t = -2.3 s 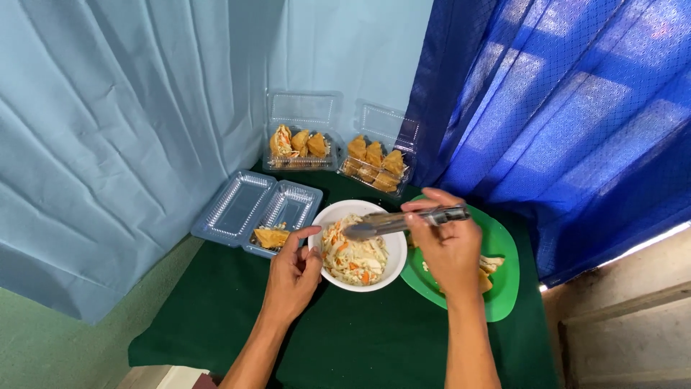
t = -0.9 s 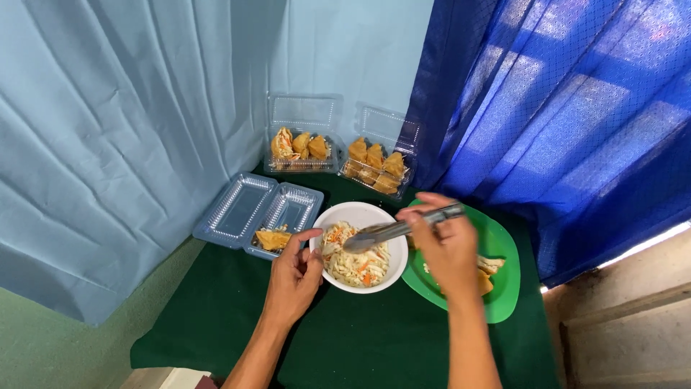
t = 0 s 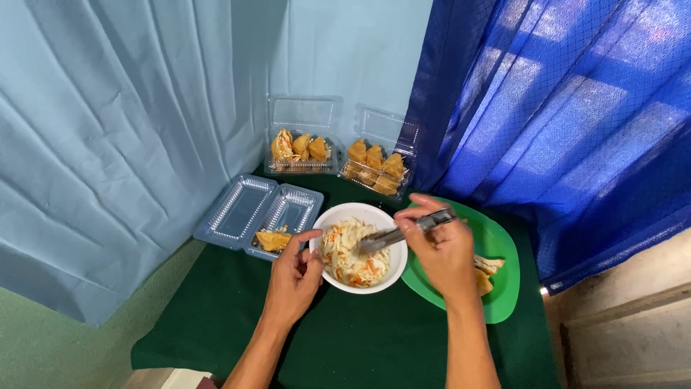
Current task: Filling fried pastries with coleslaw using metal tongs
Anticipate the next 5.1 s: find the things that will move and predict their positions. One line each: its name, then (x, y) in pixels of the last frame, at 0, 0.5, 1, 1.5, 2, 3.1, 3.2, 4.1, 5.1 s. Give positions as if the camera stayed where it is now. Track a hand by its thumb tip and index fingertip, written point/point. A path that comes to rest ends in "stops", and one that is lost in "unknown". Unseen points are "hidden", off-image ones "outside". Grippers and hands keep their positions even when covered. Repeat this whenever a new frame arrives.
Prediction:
metal tongs: (402, 232) (401, 226) (385, 244) (372, 269) (369, 271) (380, 268) (377, 262) (388, 269) (392, 278)
fried triangular pastry: hidden hidden hidden (422, 228) (422, 228) (422, 228) (422, 228) (422, 228) (418, 203)
left hand: (318, 256)/(324, 235) (318, 256)/(324, 236) (324, 252)/(336, 240) (327, 248)/(338, 238) (327, 246)/(337, 237) (300, 242)/(323, 236) (291, 246)/(321, 241) (395, 199)/(396, 199) (395, 198)/(403, 187)
right hand: (404, 227)/(410, 201) (409, 221)/(422, 196) (376, 236)/(388, 227) (360, 260)/(377, 244) (357, 261)/(375, 244) (369, 261)/(387, 246) (371, 260)/(389, 244) (379, 284)/(393, 234) (422, 203)/(419, 184)

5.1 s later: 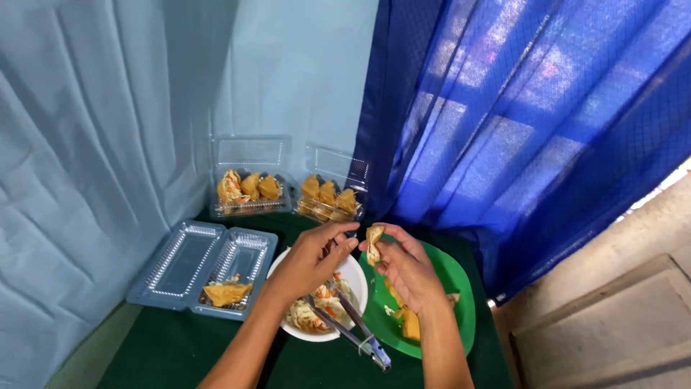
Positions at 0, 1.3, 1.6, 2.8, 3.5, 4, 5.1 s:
metal tongs: (350, 328) (350, 328) (350, 328) (344, 329) (344, 261) (370, 252) (379, 259)
fried triangular pastry: (375, 244) (346, 248) (344, 253) (301, 235) (297, 228) (296, 224) (291, 225)
left hand: (351, 244)/(358, 231) (341, 262)/(351, 237) (334, 263)/(348, 234) (303, 253)/(307, 226) (304, 243)/(295, 235) (299, 249)/(301, 222) (297, 243)/(291, 222)
right hand: (378, 244)/(374, 224) (359, 256)/(349, 251) (354, 260)/(348, 249) (352, 350)/(336, 306) (340, 274)/(355, 232) (372, 253)/(380, 234) (374, 256)/(384, 242)

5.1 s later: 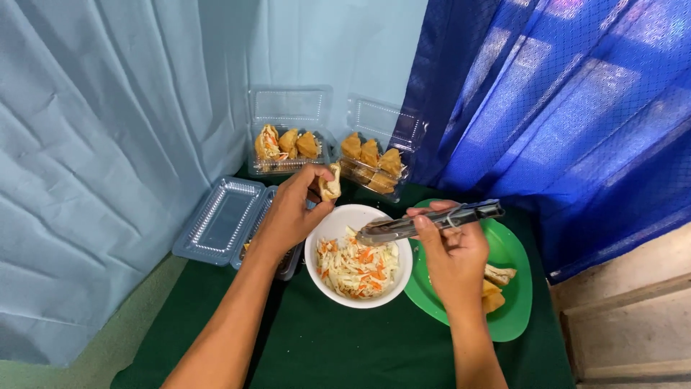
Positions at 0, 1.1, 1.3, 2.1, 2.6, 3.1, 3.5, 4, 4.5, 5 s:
metal tongs: (429, 221) (427, 220) (429, 221) (428, 223) (401, 224) (444, 211) (431, 189) (416, 198) (436, 202) (395, 213)
fried triangular pastry: (329, 183) (331, 184) (334, 186) (333, 189) (332, 189) (334, 190) (340, 195) (342, 198) (338, 193) (327, 186)
left hand: (335, 201)/(330, 179) (342, 204)/(323, 180) (342, 207)/(325, 177) (342, 209)/(324, 177) (342, 209)/(324, 177) (343, 211)/(327, 180) (348, 220)/(333, 185) (349, 226)/(353, 178) (345, 218)/(342, 172) (333, 212)/(328, 167)
right hand: (421, 219)/(431, 204) (416, 219)/(434, 203) (419, 218)/(438, 204) (422, 219)/(435, 207) (388, 225)/(408, 205) (449, 202)/(459, 196) (432, 181)/(447, 174) (401, 199)/(422, 180) (425, 201)/(453, 184) (383, 211)/(401, 194)

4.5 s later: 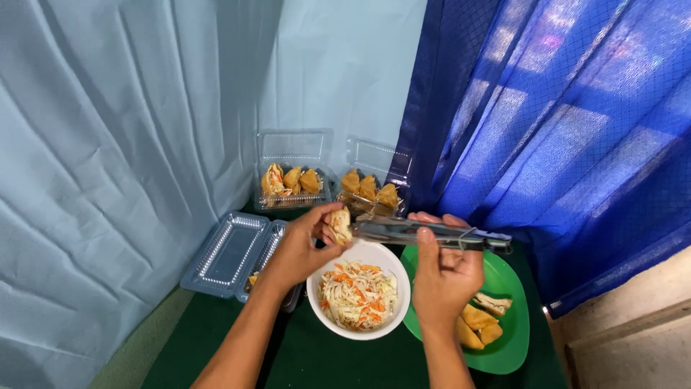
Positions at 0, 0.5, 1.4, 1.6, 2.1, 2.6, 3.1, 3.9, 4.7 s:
metal tongs: (430, 233) (393, 244) (424, 219) (406, 225) (436, 231) (389, 250) (385, 256) (432, 239) (444, 243)
fried triangular pastry: (339, 226) (328, 219) (345, 231) (343, 231) (338, 225) (330, 221) (329, 221) (339, 231) (354, 241)
left hand: (346, 250)/(342, 206) (334, 244)/(329, 202) (350, 256)/(347, 214) (350, 256)/(347, 213) (346, 251)/(340, 207) (339, 244)/(329, 202) (339, 243)/(329, 202) (345, 258)/(342, 213) (357, 270)/(358, 221)
right hand: (420, 233)/(444, 217) (382, 242)/(398, 226) (415, 213)/(436, 206) (396, 220)/(419, 206) (436, 224)/(457, 215) (376, 253)/(391, 229) (372, 260)/(386, 232) (438, 232)/(451, 220) (438, 241)/(461, 229)

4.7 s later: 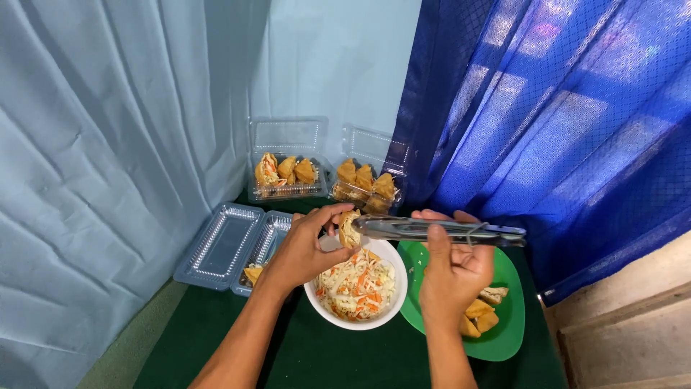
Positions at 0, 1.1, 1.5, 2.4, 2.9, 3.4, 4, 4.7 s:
metal tongs: (438, 230) (437, 229) (387, 239) (398, 236) (388, 241) (410, 233) (389, 243) (413, 236)
fried triangular pastry: (349, 229) (335, 217) (320, 207) stops
left hand: (351, 258)/(353, 209) (344, 240)/(337, 198) (332, 225)/(320, 188) stops
right hand: (433, 229)/(456, 216) (434, 227)/(457, 214) (376, 239)/(397, 214) (386, 235)/(405, 215) (373, 246)/(389, 222) (402, 230)/(422, 211) (380, 234)/(399, 220) (406, 229)/(429, 215)

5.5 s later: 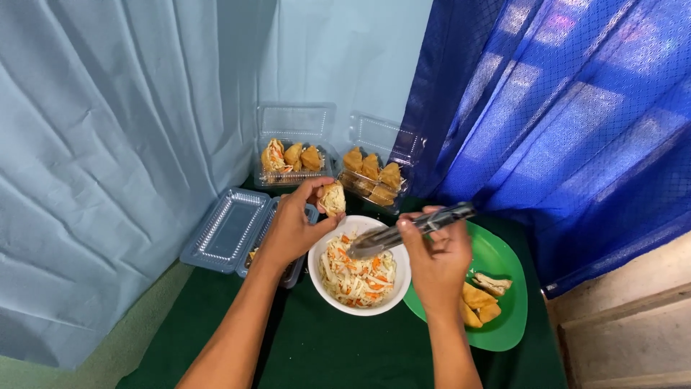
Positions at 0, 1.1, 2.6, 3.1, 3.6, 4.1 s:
metal tongs: (409, 230) (407, 229) (429, 197) (408, 229) (402, 238) (387, 239)
left hand: (339, 219)/(334, 180) (341, 222)/(335, 181) (345, 228)/(341, 187) (345, 225)/(335, 191) (341, 221)/(338, 194) (323, 219)/(329, 178)
right hand: (404, 224)/(425, 210) (402, 224)/(421, 211) (431, 190)/(458, 185) (416, 218)/(431, 206) (412, 220)/(423, 212) (390, 226)/(399, 203)

